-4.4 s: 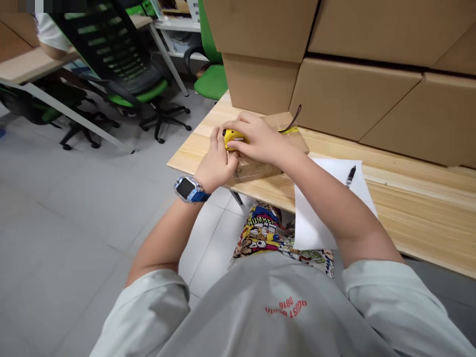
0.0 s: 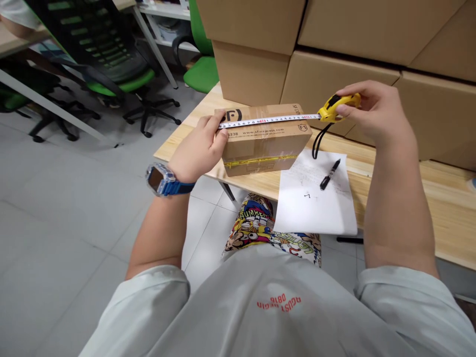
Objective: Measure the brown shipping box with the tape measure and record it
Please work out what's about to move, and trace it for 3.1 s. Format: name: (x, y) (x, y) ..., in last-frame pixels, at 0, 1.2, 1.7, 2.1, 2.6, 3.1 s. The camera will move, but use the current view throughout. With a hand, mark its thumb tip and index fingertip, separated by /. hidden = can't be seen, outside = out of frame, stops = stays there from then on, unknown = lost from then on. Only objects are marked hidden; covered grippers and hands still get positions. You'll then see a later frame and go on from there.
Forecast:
yellow tape measure: (338, 106) (248, 78) (259, 114) (255, 113) stops
black pen: (330, 175) (330, 175) (328, 174) (369, 144) (344, 163) (345, 160)
white sheet of paper: (315, 192) (315, 192) (315, 192) (317, 190) (307, 190) (305, 187)
left hand: (226, 126)/(226, 110) (263, 107)/(236, 81) (259, 122)/(256, 102) (308, 199)/(317, 182) (340, 232)/(356, 222) (335, 241)/(352, 236)
right hand: (331, 112)/(332, 97) (278, 79)/(257, 57) (329, 165)/(330, 162) (342, 155)/(341, 152) (323, 152)/(314, 171) (325, 149)/(315, 164)

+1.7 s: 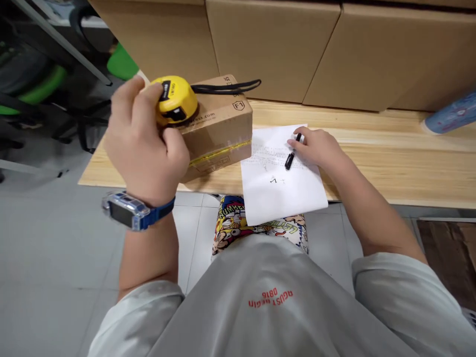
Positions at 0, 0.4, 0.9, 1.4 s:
black pen: (293, 151) (322, 110) (304, 137) (304, 133)
left hand: (171, 113)/(161, 84) (270, 189)/(273, 169) (312, 210)/(326, 196) (310, 221)/(324, 211)
right hand: (292, 142)/(293, 138) (296, 130)/(296, 126) (276, 131)/(275, 154) (277, 126)/(275, 145)

